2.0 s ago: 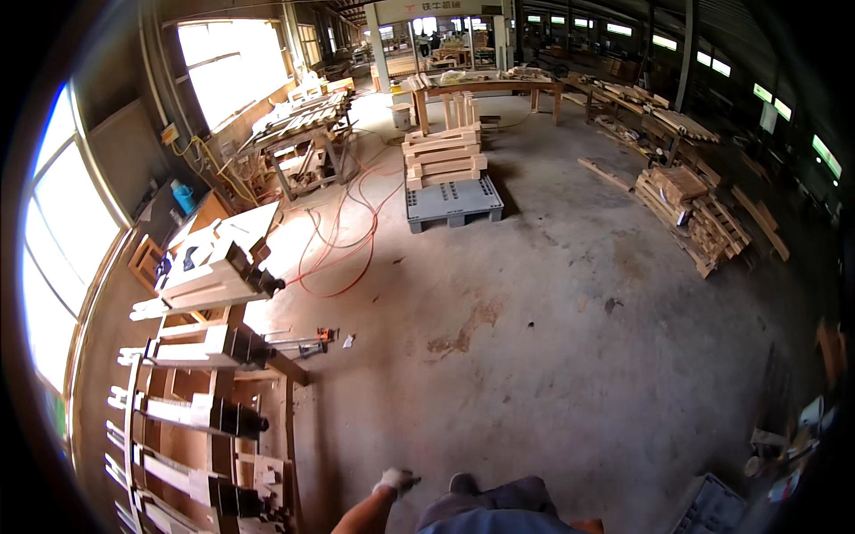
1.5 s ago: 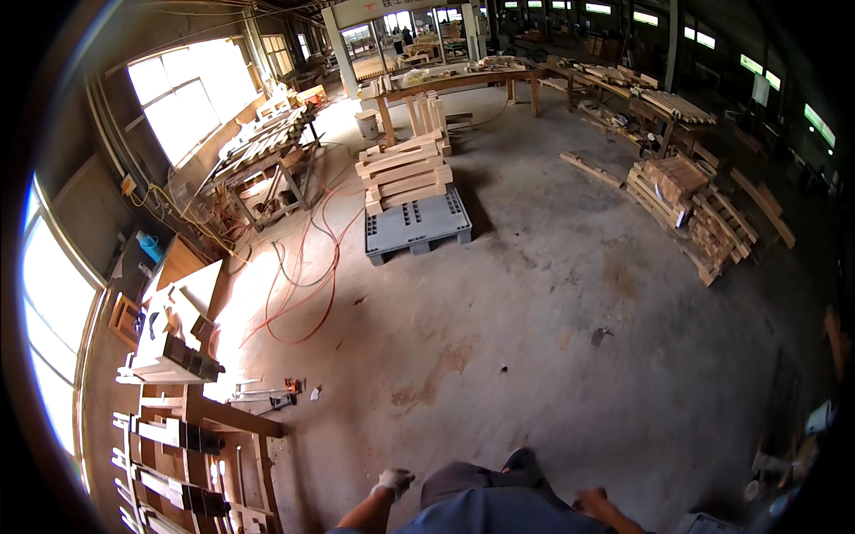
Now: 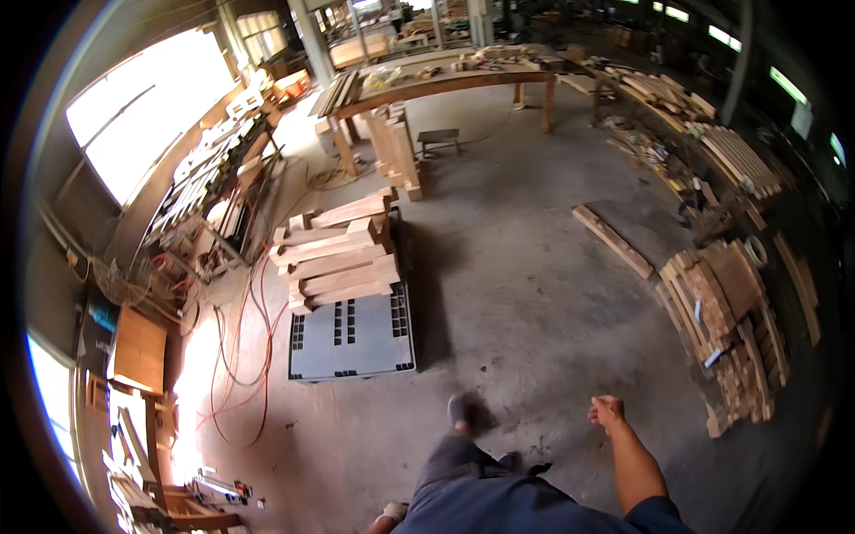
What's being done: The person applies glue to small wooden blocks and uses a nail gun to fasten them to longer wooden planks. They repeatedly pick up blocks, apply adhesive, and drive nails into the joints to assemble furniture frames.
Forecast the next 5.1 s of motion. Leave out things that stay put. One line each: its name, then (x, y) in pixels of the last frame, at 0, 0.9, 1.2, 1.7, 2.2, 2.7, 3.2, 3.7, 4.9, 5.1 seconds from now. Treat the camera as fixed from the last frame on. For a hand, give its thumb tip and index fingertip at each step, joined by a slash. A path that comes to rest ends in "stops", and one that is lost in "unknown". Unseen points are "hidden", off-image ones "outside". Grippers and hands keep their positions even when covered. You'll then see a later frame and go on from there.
long wooden furniture leg: (406, 160) (406, 160) (406, 160) (406, 160) (406, 160) (406, 160) (406, 160) (409, 158) (418, 146) (424, 135)
left hand: (416, 504)/(408, 501) (441, 280)/(439, 280) (452, 303)/(448, 312) (449, 230)/(447, 237) (436, 185)/(435, 190) (424, 178)/(420, 183) (415, 137)/(394, 141) (417, 144)/(398, 148) (423, 139)/(407, 140) (430, 129)/(411, 129)
right hand: (591, 401)/(591, 404) (579, 332)/(582, 340) (581, 246)/(583, 250) (549, 195)/(552, 199) (535, 182)/(539, 186) (523, 139)/(526, 143) (524, 144)/(528, 148) (516, 134)/(520, 139) stops

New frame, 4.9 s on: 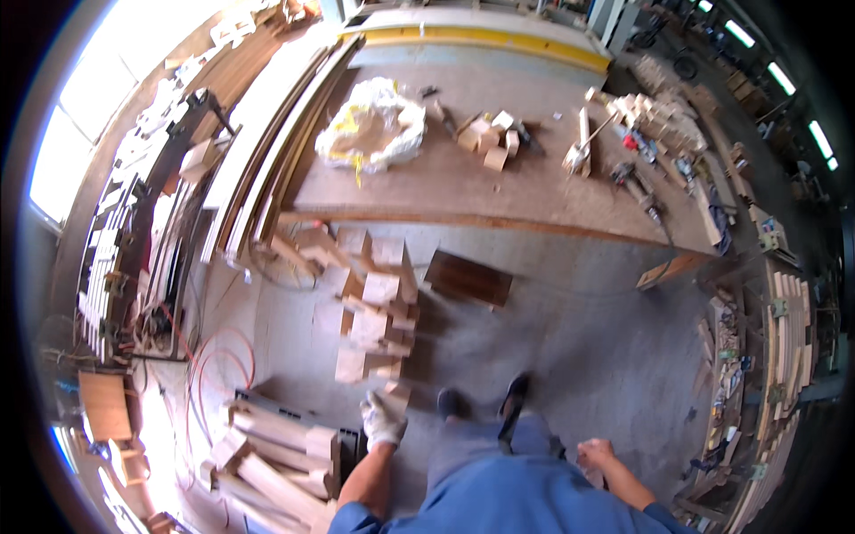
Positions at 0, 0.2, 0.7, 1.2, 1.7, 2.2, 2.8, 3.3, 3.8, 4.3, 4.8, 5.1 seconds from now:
long wooden furniture leg: (393, 399) (406, 405) (482, 343) (506, 244) (516, 216) stops
small wooden block: (512, 143) (512, 143) (512, 143) (512, 143) (512, 143) (512, 143) (505, 148) (548, 160) (592, 154) (572, 170) (574, 164) (579, 156)
left hand: (402, 416)/(370, 392) (420, 419)/(380, 390) (489, 371)/(438, 324) (516, 260)/(472, 220) (538, 226)/(485, 207) (532, 232)/(475, 216) (528, 245)/(470, 230) (538, 210)/(493, 199) (560, 178)/(575, 182) (543, 189)/(553, 188) (547, 183)/(557, 182) (553, 174)/(561, 175)
right hand: (578, 446)/(579, 449) (578, 430)/(579, 433) (601, 361)/(600, 365) (606, 343)/(606, 347) (606, 323)/(606, 328) (582, 251)/(581, 255) (498, 173)/(495, 146) (538, 187)/(534, 168) (592, 187)/(589, 166) (587, 148)/(589, 152) (599, 137)/(598, 141) (596, 143)/(594, 147)

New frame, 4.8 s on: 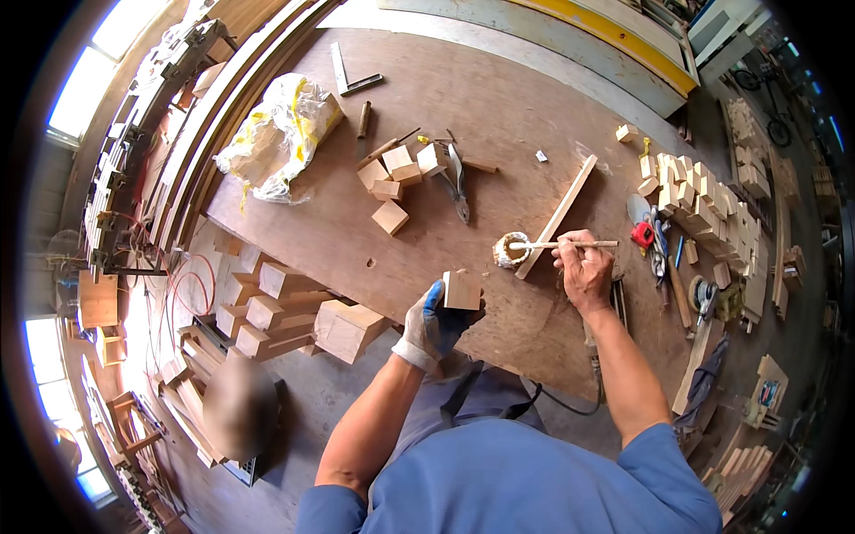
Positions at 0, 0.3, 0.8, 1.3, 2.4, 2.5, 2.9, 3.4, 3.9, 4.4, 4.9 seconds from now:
small wooden block: (462, 290) (472, 284) (473, 279) (476, 278) (467, 287) (465, 286) (461, 282) (460, 282) (459, 281) (457, 282) (452, 285)
wooden glue applicator stick: (564, 244) (558, 248) (572, 247) (582, 258) (543, 289) (547, 290) (536, 309) (527, 318) (525, 326) (533, 317) (539, 286)
left hand: (437, 282)/(464, 277) (447, 276)/(472, 270) (449, 271)/(474, 266) (456, 269)/(482, 267) (447, 274)/(478, 269) (446, 274)/(477, 268) (442, 272)/(472, 266) (439, 272)/(467, 266) stops
right hand: (563, 238)/(561, 242) (557, 241)/(554, 245) (581, 236)/(573, 243) (609, 248)/(597, 253) (563, 286)/(554, 285) (565, 289)/(556, 288) (555, 315)/(546, 308) (543, 327)/(532, 319) (543, 330)/(532, 323) (547, 320)/(537, 312) (561, 274)/(546, 280)

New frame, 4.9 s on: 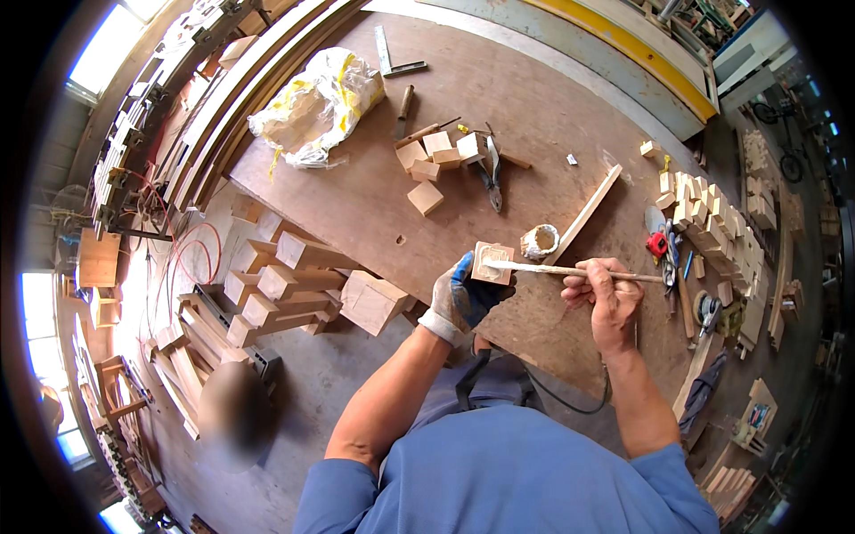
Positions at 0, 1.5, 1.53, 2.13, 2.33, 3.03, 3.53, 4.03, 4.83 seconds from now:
small wooden block: (493, 263) (324, 303) (326, 305) (357, 311) (370, 321) (372, 312) stops
wooden glue applicator stick: (574, 271) (587, 233) stops
left hand: (469, 252)/(495, 250) (325, 323)/(305, 284) (332, 325)/(304, 286) (371, 327)/(339, 285) (377, 340)/(352, 290) (354, 327)/(379, 295) stops
right hand: (595, 262)/(579, 268) (579, 226)/(575, 228) (579, 227)/(575, 229) (522, 325)/(529, 307) (485, 330)/(489, 310) (517, 333)/(523, 306) (516, 337)/(521, 305) unknown

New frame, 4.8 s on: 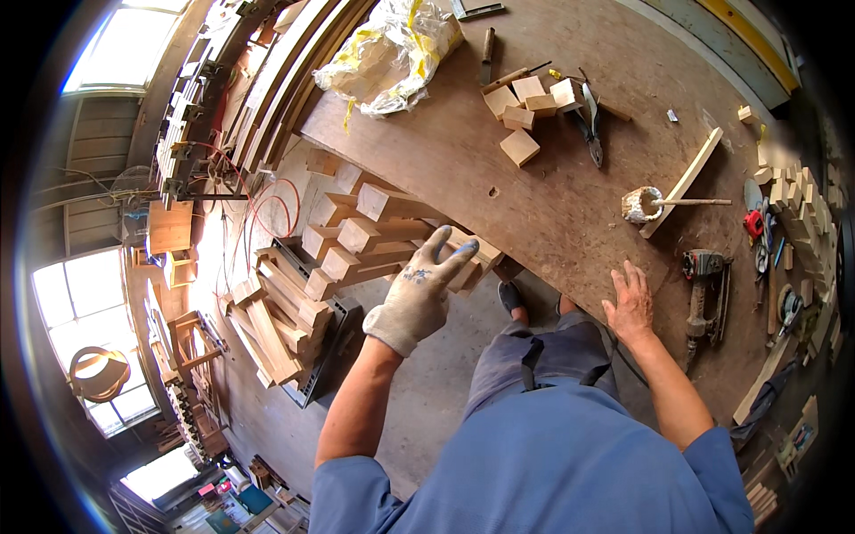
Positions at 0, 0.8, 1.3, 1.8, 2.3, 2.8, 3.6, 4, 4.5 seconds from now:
left hand: (438, 287)/(471, 250) (450, 263)/(438, 246) stops
right hand: (606, 305)/(616, 272) (479, 298)/(485, 258) (482, 293)/(485, 261) (605, 294)/(611, 275) (691, 303)/(707, 284) (692, 307)/(715, 283) stops

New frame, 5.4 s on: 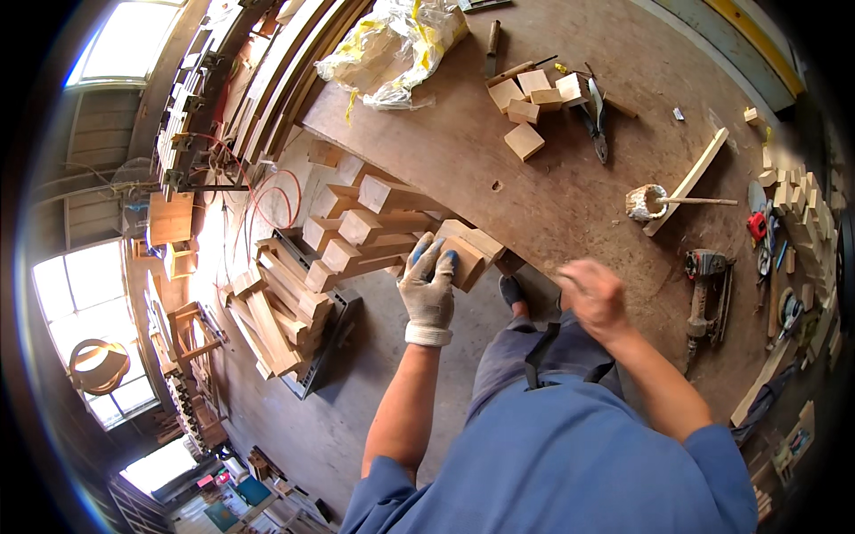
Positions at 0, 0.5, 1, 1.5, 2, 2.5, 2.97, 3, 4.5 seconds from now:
pneumatic nail gun: (707, 290) (707, 290) (707, 290) (707, 290) (707, 290) (707, 290) (708, 277) (709, 278) (515, 295)
right hand: (567, 280)/(570, 272) (490, 261)/(490, 256) (489, 260)/(490, 254) (490, 260)/(489, 255) (503, 264)/(502, 252) (512, 274)/(512, 259) (703, 296)/(718, 283) (707, 298)/(725, 284) (536, 324)/(537, 307)

